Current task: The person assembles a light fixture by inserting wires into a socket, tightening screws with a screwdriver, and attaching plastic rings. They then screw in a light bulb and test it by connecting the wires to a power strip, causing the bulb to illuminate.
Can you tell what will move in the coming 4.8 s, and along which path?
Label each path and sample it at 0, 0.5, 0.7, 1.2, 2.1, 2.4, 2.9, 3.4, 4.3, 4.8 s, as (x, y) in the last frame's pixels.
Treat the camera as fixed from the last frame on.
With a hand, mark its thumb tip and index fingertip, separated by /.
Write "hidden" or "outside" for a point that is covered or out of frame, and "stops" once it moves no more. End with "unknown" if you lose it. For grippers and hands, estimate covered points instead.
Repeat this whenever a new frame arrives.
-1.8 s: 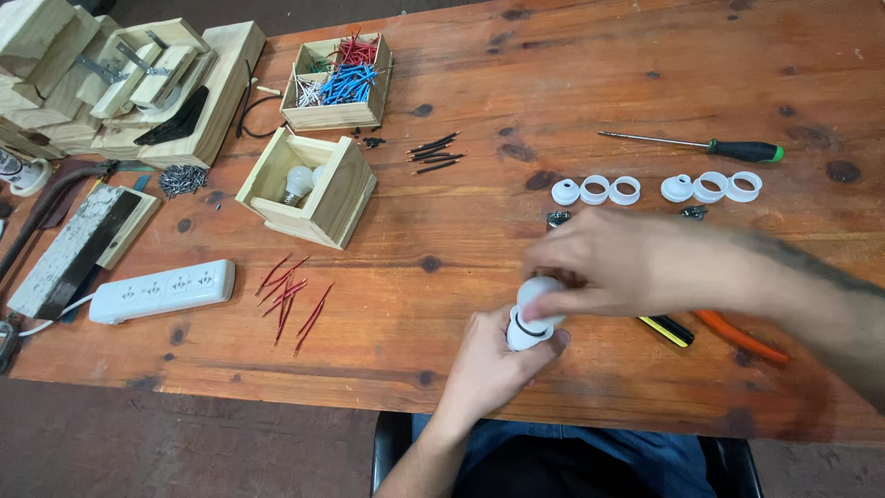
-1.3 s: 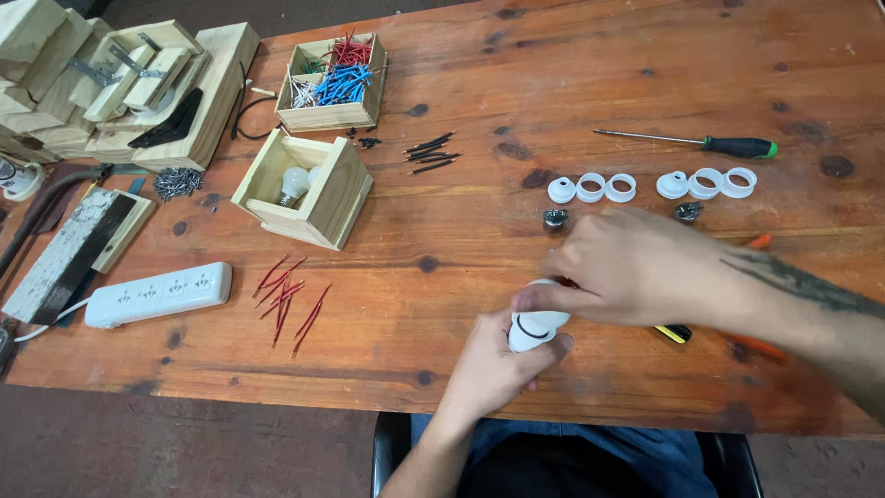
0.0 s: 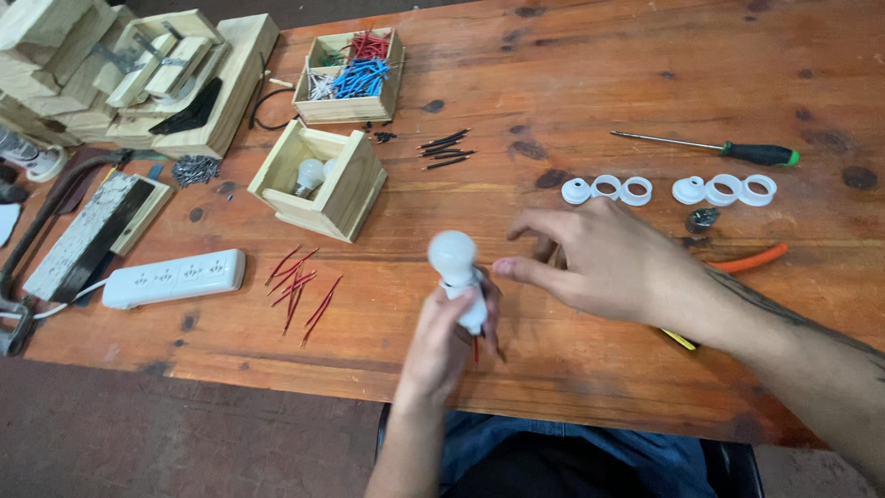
white light bulb: (452, 256) (383, 236) (387, 233) (357, 221) (291, 249) (304, 206) (365, 159) (382, 178) (370, 177) (298, 208)
white lamp socket with wires: (466, 302) (421, 272) (424, 270) (388, 257) (311, 277) (318, 240) (374, 218) (393, 233) (388, 234) (311, 248)
left hand: (474, 291)/(486, 288) (402, 264)/(427, 247) (407, 261)/(432, 246) (376, 257)/(398, 221) (317, 283)/(298, 254) (341, 273)/(305, 221) (400, 278)/(338, 216) (414, 304)/(407, 264) (395, 304)/(413, 284) (342, 292)/(341, 285)
right hand: (497, 271)/(509, 243) (463, 309)/(461, 312) (472, 306)/(467, 306) (419, 281)/(415, 228) (292, 300)/(284, 257) (308, 259)/(311, 222) (354, 219)/(356, 205) (377, 240)/(383, 224) (363, 251)/(366, 214) (296, 270)/(307, 236)

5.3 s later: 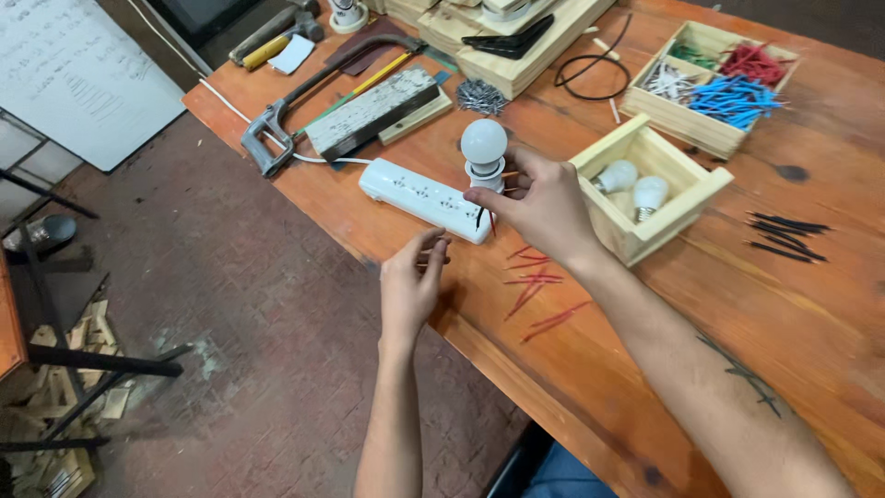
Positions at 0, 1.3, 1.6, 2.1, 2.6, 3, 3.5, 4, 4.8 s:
white light bulb: (484, 142) (474, 144) (472, 147) (463, 156) (460, 146) (456, 150) stops
white lamp socket with wires: (485, 177) (477, 171) (476, 177) (470, 182) (467, 174) (466, 177) (469, 178) (468, 185) (469, 189)
left hand: (440, 242)/(445, 229) (460, 217)/(467, 206) (462, 218)/(469, 210) (459, 217)/(466, 210) (468, 208)/(467, 205) (466, 211)/(461, 209) (397, 213)/(401, 175) (384, 215)/(402, 162) (377, 219)/(396, 161)
right hand: (469, 192)/(486, 159) (462, 181)/(486, 157) (463, 185)/(484, 162) (462, 190)/(479, 172) (459, 183)/(475, 164) (452, 185)/(471, 163) (461, 188)/(476, 171) (452, 189)/(472, 169) (455, 197)/(467, 182)

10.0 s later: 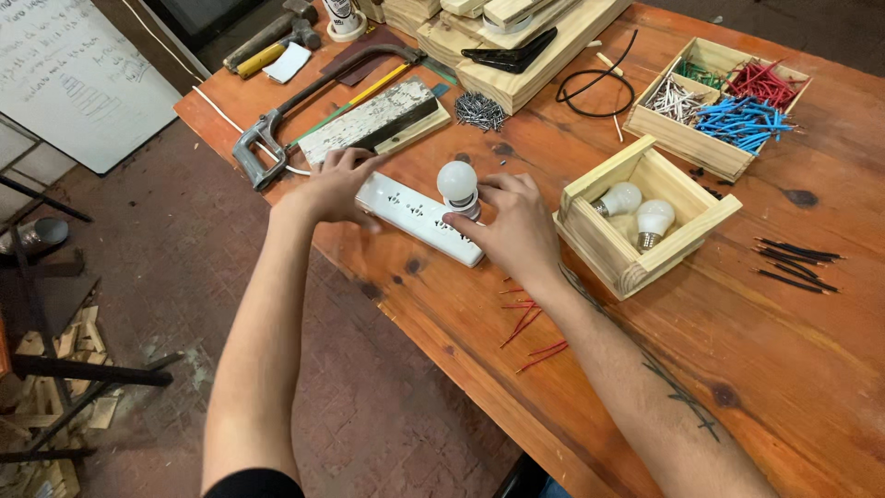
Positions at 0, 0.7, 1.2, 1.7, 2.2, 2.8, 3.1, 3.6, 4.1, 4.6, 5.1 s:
white light bulb: (456, 181) (476, 159) (703, 285) outside outside outside outside outside outside stops
white lamp socket with wires: (463, 209) (477, 190) (682, 318) outside outside outside outside outside outside stops
left hand: (378, 238)/(388, 159) (419, 233)/(420, 183) (636, 346)/(624, 284) outside outside outside outside outside outside outside outside
right hand: (452, 220)/(471, 196) (453, 201)/(488, 185) (637, 333)/(713, 315) outside outside outside outside outside outside outside outside

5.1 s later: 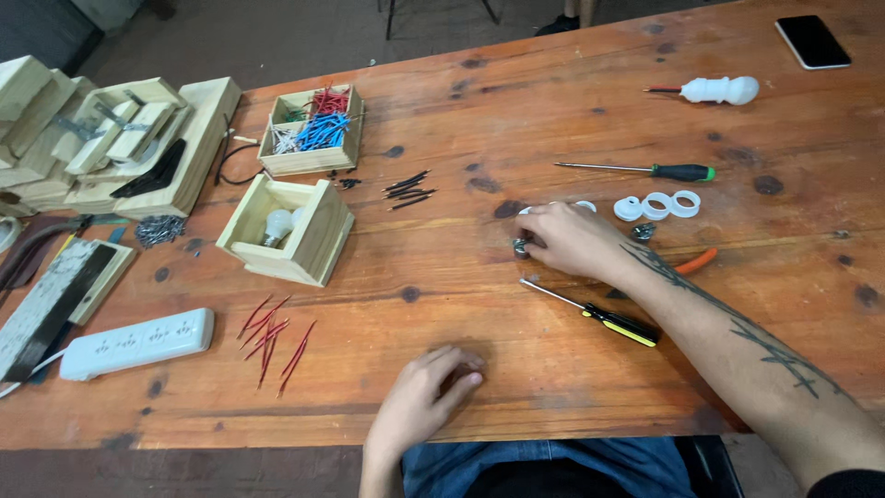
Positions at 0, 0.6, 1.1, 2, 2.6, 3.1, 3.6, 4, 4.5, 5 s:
round metal socket insert: (521, 248) (523, 329) (520, 335) (523, 337) (537, 321) stops
yellow and black screwdriver: (595, 313) (595, 313) (596, 317) hidden hidden hidden hidden hidden hidden (791, 300)
orange-handled shears: (684, 267) (684, 267) (684, 267) (663, 293) (662, 274) stops
short red wire: (295, 361) (295, 361) (295, 361) (295, 361) (295, 361) (295, 361) (295, 361) (281, 379) (366, 357) (477, 301)
left hand: (479, 376)/(480, 374) (526, 348)/(507, 297) (526, 350)/(507, 301) (534, 353)/(516, 298) (544, 352)/(512, 283) (289, 374)/(272, 359) (277, 393)/(268, 388) (274, 394)/(274, 392) (365, 371)/(370, 366) (453, 313)/(458, 308)
right hand: (529, 246)/(532, 240) (531, 340)/(509, 309) (593, 327)/(612, 312) (701, 352)/(702, 263) (689, 327)/(683, 254) (534, 339)/(493, 281) (315, 359)/(315, 353) (293, 364)/(298, 369) (389, 358)/(384, 350) (501, 297)/(497, 294)

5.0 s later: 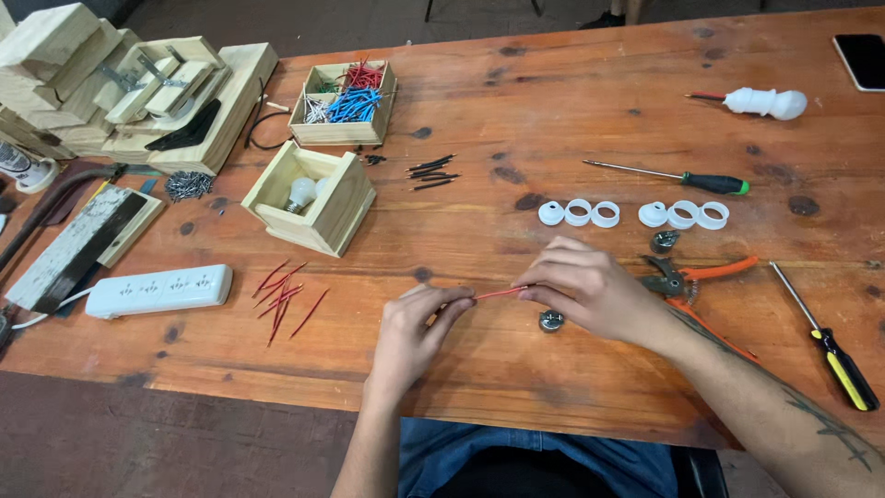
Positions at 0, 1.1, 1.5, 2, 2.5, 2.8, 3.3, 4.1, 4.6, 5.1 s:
short red wire: (496, 293) (498, 301) (517, 312) (506, 335) (477, 304) (473, 315) (479, 320) (483, 318) (521, 352) (574, 280)
left hand: (471, 302)/(476, 298) (488, 310)/(490, 308) (506, 326)/(511, 323) (509, 329)/(522, 329) (480, 309)/(485, 305) (475, 316)/(477, 311) (484, 322)/(482, 319) (488, 319)/(484, 319) (529, 335)/(530, 332) (558, 330)/(549, 295)
right hand: (521, 292)/(518, 289) (550, 286)/(544, 279) (539, 298)/(535, 300) (551, 286)/(535, 284) (501, 329)/(494, 338) (501, 348)/(502, 344) (512, 339)/(516, 337) (532, 335)/(530, 306) (540, 324)/(520, 308) (555, 292)/(556, 286)

